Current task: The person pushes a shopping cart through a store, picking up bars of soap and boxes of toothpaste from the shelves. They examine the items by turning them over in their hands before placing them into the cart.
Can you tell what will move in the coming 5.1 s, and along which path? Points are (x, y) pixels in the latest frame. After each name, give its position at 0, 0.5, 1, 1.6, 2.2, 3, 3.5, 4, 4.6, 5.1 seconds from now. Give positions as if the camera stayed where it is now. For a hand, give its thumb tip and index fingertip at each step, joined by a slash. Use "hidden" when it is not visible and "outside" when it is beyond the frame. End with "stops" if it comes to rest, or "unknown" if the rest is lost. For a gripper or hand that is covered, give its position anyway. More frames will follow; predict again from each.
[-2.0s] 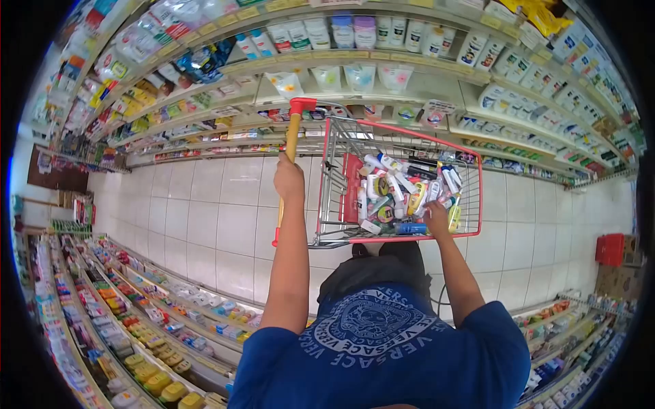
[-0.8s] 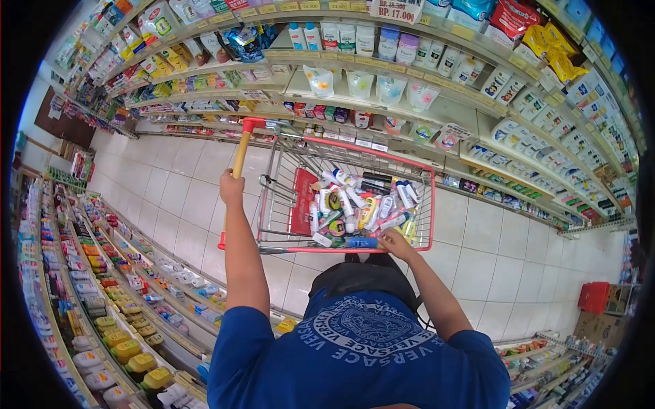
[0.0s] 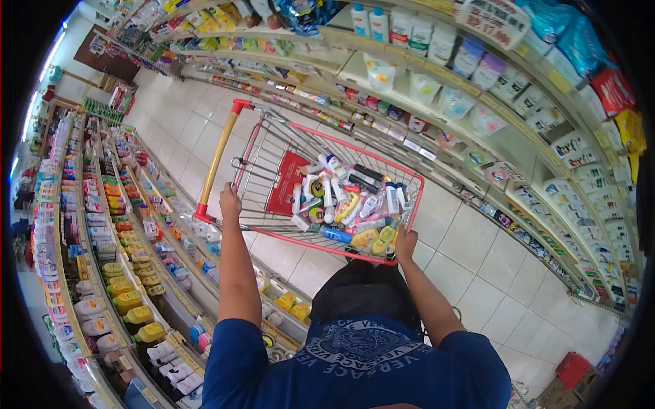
red-trimmed wire shopping cart: (319, 189) (253, 150) (228, 145) (217, 138) (210, 145) (198, 155) (199, 184) (209, 192) (196, 196) (200, 194)
purple Lux soap bar: hidden hidden hidden (368, 116) (370, 118) (323, 150) (247, 187) (252, 228) (207, 241) (188, 235)
left hand: (234, 186)/(231, 183) (214, 163)/(212, 163) (194, 161)/(191, 165) (186, 168)/(186, 172) (182, 175)/(181, 178) (181, 180)/(180, 182) (225, 213)/(211, 203) (243, 226)/(239, 217) (241, 228)/(242, 220) (242, 227)/(246, 225)
right hand: (402, 225)/(405, 234) (373, 212)/(373, 219) (347, 204)/(346, 211) (373, 161)/(378, 160) (373, 129)/(375, 122) (336, 146)/(347, 137) (260, 185)/(271, 163) (263, 226)/(275, 209) (220, 247)/(234, 228) (200, 245)/(216, 222)

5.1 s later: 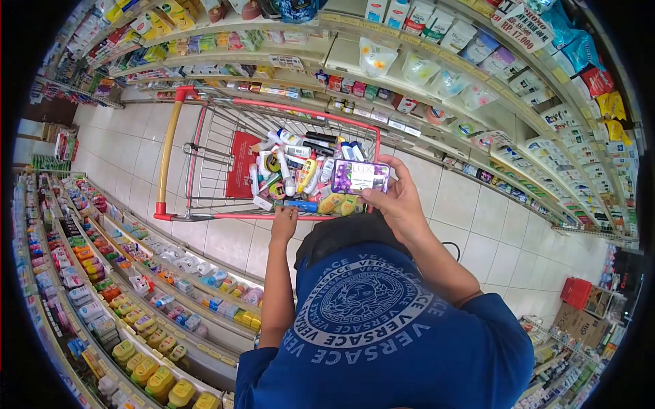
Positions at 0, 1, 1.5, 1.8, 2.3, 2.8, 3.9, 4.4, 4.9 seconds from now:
red-trimmed wire shopping cart: (276, 164) (277, 162) (278, 150) stops
purple Lux soap bar: (360, 177) (354, 177) (350, 160) (359, 156) (363, 150) (341, 170) (341, 148) (343, 146) (333, 155)
left hand: (296, 210)/(296, 209) (286, 208)/(280, 203) (279, 197)/(269, 193) (277, 197)/(253, 199) (288, 260)/(294, 269) (291, 268)/(292, 269) (285, 302)/(292, 297) (286, 303)/(285, 297) (265, 310)/(284, 315)
right hand: (365, 192)/(375, 161) (353, 197)/(370, 161) (349, 178)/(365, 145) (360, 174)/(376, 141) (363, 167)/(382, 135) (335, 176)/(348, 162) (336, 169)/(338, 151) (341, 169)/(342, 153) (361, 165)/(359, 154)

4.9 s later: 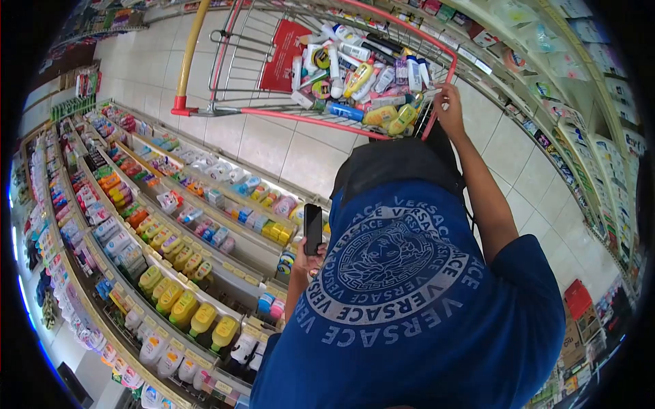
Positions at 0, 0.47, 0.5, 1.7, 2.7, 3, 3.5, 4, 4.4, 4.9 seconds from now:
purple Lux soap bar: hidden hidden hidden hidden (457, 31) (457, 38) (460, 49) (417, 68) (404, 96) (356, 163)
black smartphone: (312, 229) (312, 233) (313, 233) hidden (346, 257) (338, 252) (331, 251) (327, 229) hidden hidden
left hand: (304, 237)/(322, 242) (300, 236)/(328, 237) (301, 236)/(328, 237) (348, 275)/(360, 277) (334, 265)/(353, 261) (326, 260)/(343, 255) (327, 265)/(336, 260) (329, 233)/(325, 221) (327, 213)/(329, 207) (325, 212)/(324, 201)
right hand: (436, 99)/(436, 86) (473, 124)/(474, 113) (474, 127)/(474, 115) (457, 27)/(459, 16) (454, 32)/(457, 25) (456, 40)/(458, 31) (460, 55)/(466, 44) (425, 75)/(428, 62) (426, 83)/(412, 80) (394, 156)/(375, 135)

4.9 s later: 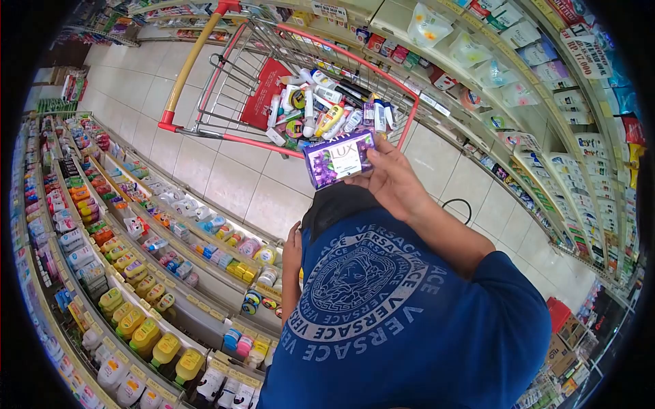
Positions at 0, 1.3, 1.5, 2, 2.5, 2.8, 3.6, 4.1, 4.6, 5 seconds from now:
red-trimmed wire shopping cart: (302, 97) (302, 97) (311, 99) (317, 106) (313, 101) stops
purple Lux soap bar: (341, 160) (406, 205) (411, 214) (416, 168) (472, 144) (478, 94) (504, 81) (515, 93) (526, 132) (543, 139)
left hand: (299, 232)/(297, 222) (289, 221)/(294, 192) (296, 178)/(306, 150) (306, 178)/(317, 153) (310, 162)/(310, 152) (312, 161)/(308, 154) (314, 163)/(306, 155) (311, 165)/(304, 157) (308, 163)/(306, 156) (310, 163)/(310, 155)
right hand: (372, 152)/(356, 138) (397, 197)/(348, 200) (410, 199)/(361, 204) (421, 165)/(393, 143) (488, 145)/(454, 114) (499, 113)/(481, 90) (520, 100)/(507, 72) (531, 112)/(517, 82) (537, 126)/(517, 90) (556, 134)/(532, 99)

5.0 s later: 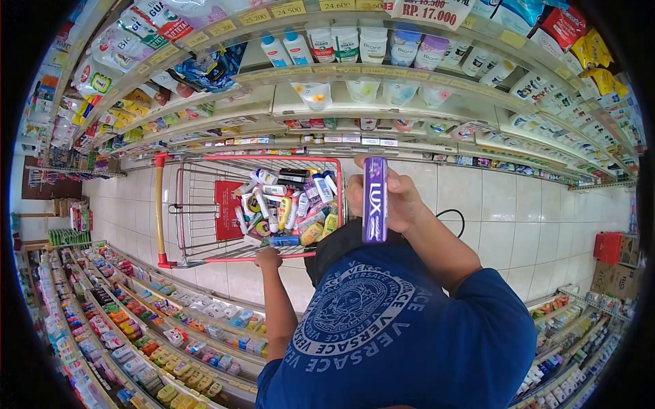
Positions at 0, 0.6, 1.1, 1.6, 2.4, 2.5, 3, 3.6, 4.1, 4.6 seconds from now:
red-trimmed wire shopping cart: (258, 209) (256, 208) (256, 208) (255, 205) (244, 203) (239, 202) (226, 202) (224, 195) (214, 200) (209, 217)
purple Lux soap bar: (376, 199) (365, 191) (367, 195) (364, 189) (322, 191) (320, 189) (315, 188) (317, 188) (304, 211) (304, 211)
left hand: (277, 260)/(277, 253) (276, 260)/(275, 250) (277, 259)/(274, 251) (278, 259)/(274, 252) (278, 256)/(276, 252) (277, 256)/(275, 253) (276, 254)/(273, 253) (275, 255)/(274, 256) (275, 256)/(270, 255) (266, 257)/(263, 255)
right hand: (387, 183)/(350, 159) (371, 172)/(336, 161) (379, 150)/(333, 176) (376, 144)/(337, 169) (313, 186)/(317, 166) (311, 187)/(318, 169) (311, 201)/(318, 185) (317, 210)/(315, 202) (322, 213)/(324, 210) (315, 219)/(317, 214)

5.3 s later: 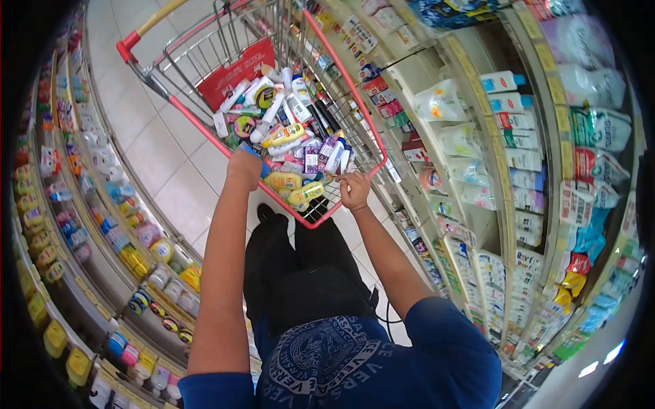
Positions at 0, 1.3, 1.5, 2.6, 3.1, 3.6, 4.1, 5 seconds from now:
red-trimmed wire shopping cart: (266, 107) (285, 124) (283, 123) (271, 101) (289, 104) (286, 104) (279, 104) (281, 107)
green Lux soap bar: (401, 123) (394, 123) (392, 123) (419, 190) (421, 231) (393, 240) (478, 283) (575, 374)
left hand: (248, 179)/(249, 176) (240, 182)/(244, 178) (239, 183)/(244, 179) (245, 181)/(244, 177) (259, 175)/(261, 171) (266, 203)/(264, 177) (269, 205)/(268, 173) (271, 206)/(267, 171)
right hand: (342, 181)/(341, 180) (390, 137)/(398, 123) (390, 131)/(396, 123) (418, 194)/(428, 194) (413, 203)/(404, 196) (378, 198)/(368, 192) (455, 221)/(435, 202) (558, 325)/(580, 284)

